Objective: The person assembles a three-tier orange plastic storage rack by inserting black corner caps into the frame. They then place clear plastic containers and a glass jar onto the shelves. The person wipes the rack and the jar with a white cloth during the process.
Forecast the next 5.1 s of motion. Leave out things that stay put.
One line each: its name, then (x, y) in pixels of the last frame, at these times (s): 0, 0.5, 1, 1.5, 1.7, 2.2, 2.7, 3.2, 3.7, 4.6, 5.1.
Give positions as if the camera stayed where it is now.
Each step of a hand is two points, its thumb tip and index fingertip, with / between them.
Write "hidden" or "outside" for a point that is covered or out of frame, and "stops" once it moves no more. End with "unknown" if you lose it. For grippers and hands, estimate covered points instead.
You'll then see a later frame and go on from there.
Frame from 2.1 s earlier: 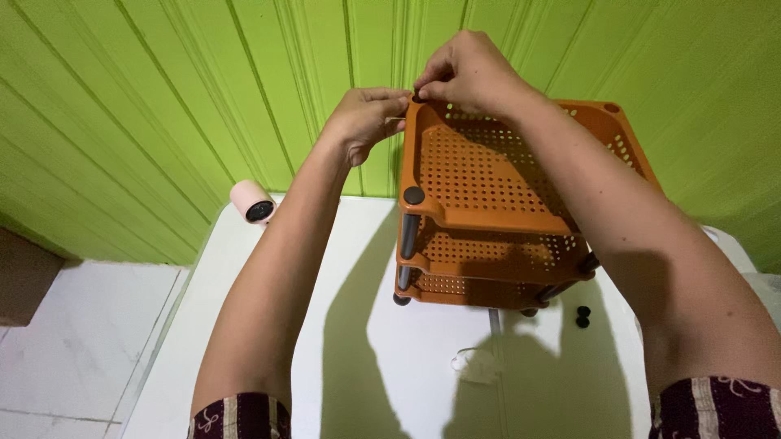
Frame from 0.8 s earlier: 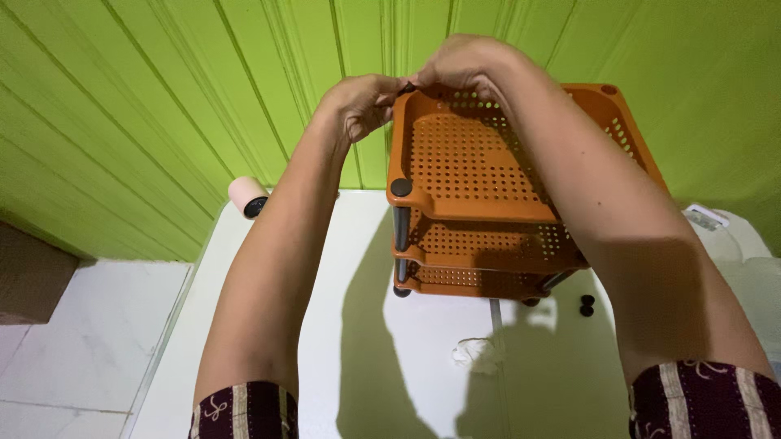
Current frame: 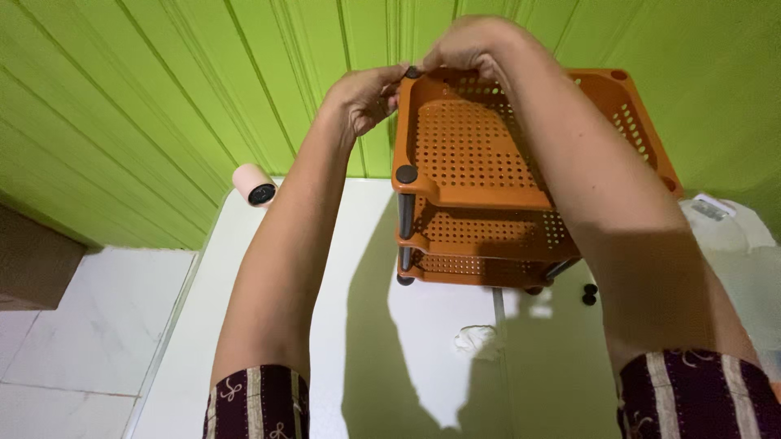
crumpled white cloth: (477, 340) (477, 340) (477, 340) (477, 340) (477, 340) (470, 341) (654, 340) (636, 334) (512, 276) (489, 280) (484, 291)
left hand: (404, 65)/(408, 75) (359, 86)/(365, 106) (397, 151)/(395, 177) (407, 161)/(386, 183) (399, 165)/(394, 185) (441, 276)/(437, 268) (588, 312)/(589, 298) (585, 311)/(592, 303) (469, 278)/(467, 263) (472, 283)/(474, 280) (466, 282)/(469, 285)
right hand: (421, 63)/(424, 75) (528, 58)/(544, 67) (647, 168)/(618, 178) (636, 177)/(615, 183) (649, 179)/(617, 177) (481, 365)/(472, 345) (640, 318)/(645, 319) (645, 322)/(657, 315) (512, 280)/(520, 253) (482, 279)/(467, 266) (473, 290)/(468, 270)

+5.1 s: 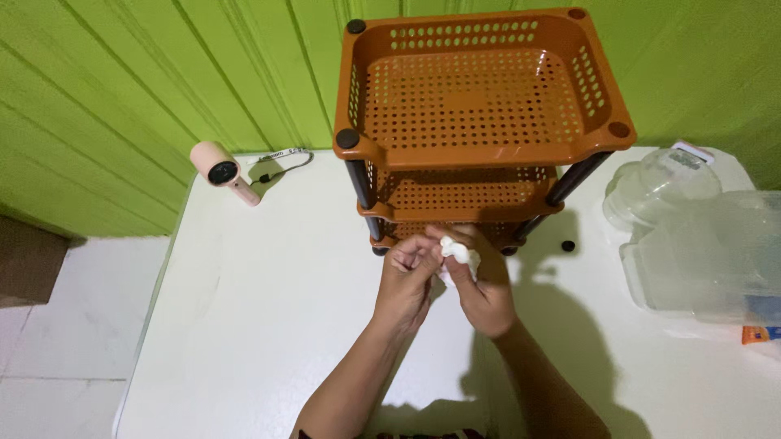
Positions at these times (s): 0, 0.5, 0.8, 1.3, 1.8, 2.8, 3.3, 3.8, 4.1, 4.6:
crumpled white cloth: (458, 256) (459, 253) (467, 250) (454, 247) (509, 225) (486, 245) (475, 250) (470, 256) (467, 258) (474, 255)
left hand: (439, 249)/(443, 252) (436, 244)/(443, 248) (438, 245)/(452, 241) (435, 244)/(449, 242) (446, 251)/(452, 232) (447, 258)/(452, 243) (460, 270)/(459, 247) (454, 264)/(447, 226) (452, 265)/(437, 219) (456, 273)/(444, 226)
right hand: (446, 257)/(440, 236) (446, 255)/(442, 230) (450, 246)/(441, 234) (450, 251)/(441, 234) (507, 225)/(480, 216) (474, 236)/(463, 224) (470, 240)/(457, 230) (457, 249)/(456, 249) (457, 260)/(455, 253) (458, 251)/(449, 240)

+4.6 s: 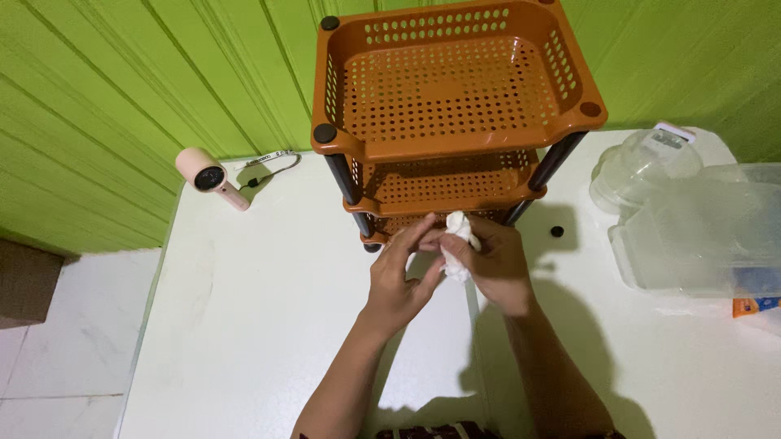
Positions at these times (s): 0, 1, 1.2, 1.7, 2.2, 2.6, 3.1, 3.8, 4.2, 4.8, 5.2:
crumpled white cloth: (458, 241) (458, 241) (462, 238) (461, 238) (468, 233) (454, 238) (455, 240) (468, 237) (463, 237) (456, 242) (472, 231)
left hand: (445, 261)/(429, 215) (442, 255)/(408, 213) (445, 258)/(413, 214) (444, 256)/(410, 214) (438, 251)/(425, 224) (435, 250)/(430, 226) (429, 237)/(425, 232) (441, 255)/(441, 248) (438, 248)/(439, 247) (430, 240)/(438, 241) (419, 239)/(430, 241)
right hand: (445, 240)/(436, 230) (448, 244)/(440, 233) (448, 236)/(439, 233) (450, 234)/(442, 230) (463, 222)/(446, 230) (444, 239)/(442, 224) (443, 246)/(442, 228) (454, 236)/(451, 231) (448, 239)/(446, 227) (443, 243)/(445, 238) (468, 220)/(459, 223)

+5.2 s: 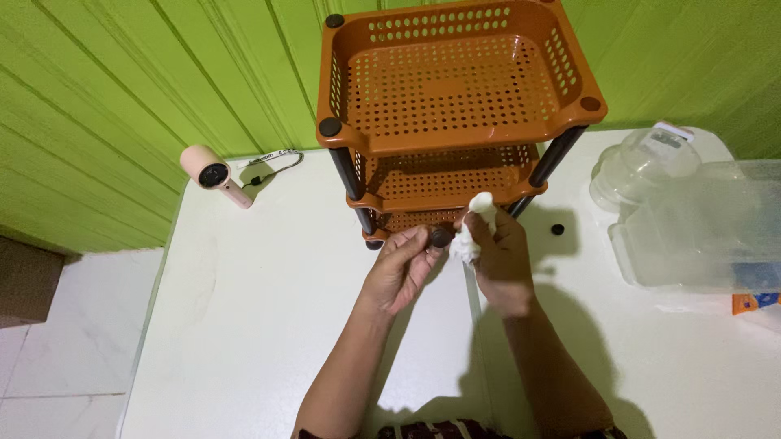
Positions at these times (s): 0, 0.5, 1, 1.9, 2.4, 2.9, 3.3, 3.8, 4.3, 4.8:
black corner cap: (441, 237) (443, 240) (446, 243) (442, 239) (441, 221) (444, 230) (446, 238) (445, 239) (443, 239) (458, 240)
crumpled white cloth: (473, 227) (454, 240) (467, 236) (467, 231) (454, 236) (455, 229) (466, 224) (462, 236) (502, 222) (468, 294)
left hand: (420, 234)/(432, 236) (435, 232)/(441, 239) (440, 241)/(441, 244) (434, 237)/(436, 235) (432, 230)/(433, 222) (434, 235)/(437, 228) (437, 245)/(437, 241) (432, 241)/(432, 235) (439, 248)/(434, 239) (450, 252)/(449, 232)
right hand: (469, 216)/(460, 219) (439, 239)/(448, 232) (455, 230)/(454, 227) (462, 226)/(462, 225) (448, 237)/(448, 219) (445, 235)/(449, 224) (460, 227)/(455, 217) (450, 240)/(448, 226) (489, 232)/(488, 223) (468, 311)/(480, 272)

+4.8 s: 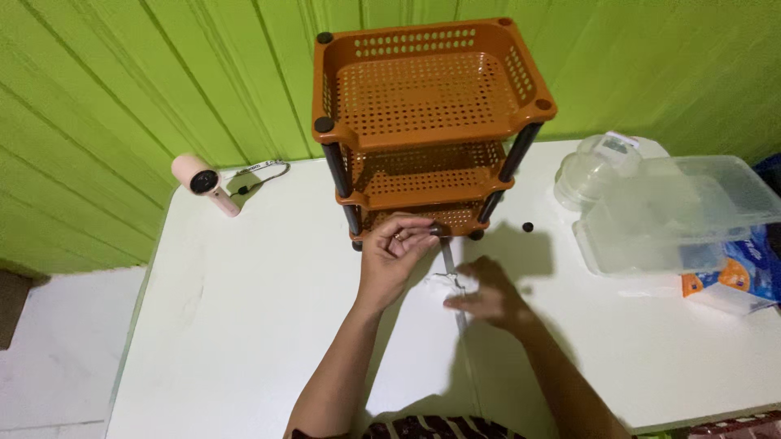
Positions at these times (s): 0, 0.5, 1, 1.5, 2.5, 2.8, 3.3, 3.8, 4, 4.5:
black corner cap: (437, 229) (513, 230) (569, 114) (547, 103) (551, 105) (549, 106) stops
left hand: (430, 241)/(429, 223) (498, 231)/(502, 229) (526, 149)/(516, 133) (524, 127)/(517, 112) (527, 131)/(541, 99) (528, 128)/(543, 97) (524, 129)/(535, 106) (526, 132)/(519, 116) stops
right hand: (450, 303)/(459, 268) (524, 242)/(520, 219) (583, 119)/(586, 107) (558, 107)/(558, 94) (568, 68)/(567, 105) (547, 88)/(559, 127) (540, 98)/(551, 124) (537, 95)/(553, 122) (538, 96)/(549, 122) (539, 90)/(552, 114)

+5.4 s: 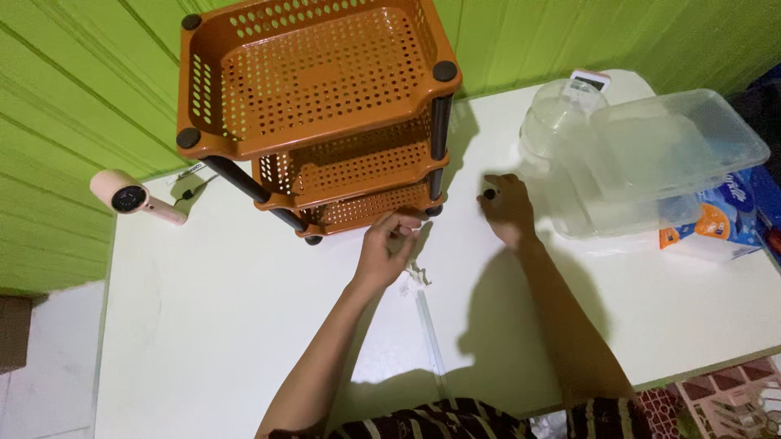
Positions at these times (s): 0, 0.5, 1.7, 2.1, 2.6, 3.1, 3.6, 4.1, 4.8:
black corner cap: (489, 194) (453, 206) (317, 224) (324, 232) (333, 242) (328, 241) (331, 244) hidden hidden
crumpled white cloth: (412, 277) (412, 277) (366, 220) (356, 226) stops
left hand: (414, 236)/(417, 225) (398, 231)/(399, 227) (305, 224)/(310, 225) (330, 244)/(335, 232) (330, 248)/(340, 223) (328, 240)/(340, 228) (329, 245)/(342, 221) (322, 246)/(336, 222) (333, 246)/(339, 226)
right hand: (482, 199)/(488, 180) (453, 208)/(453, 193) (337, 228)/(337, 198) (313, 224)/(304, 222) (323, 219)/(308, 234) (323, 226)/(309, 236) (322, 228)/(311, 229) (318, 239)/(308, 238) (319, 234)/(313, 221)

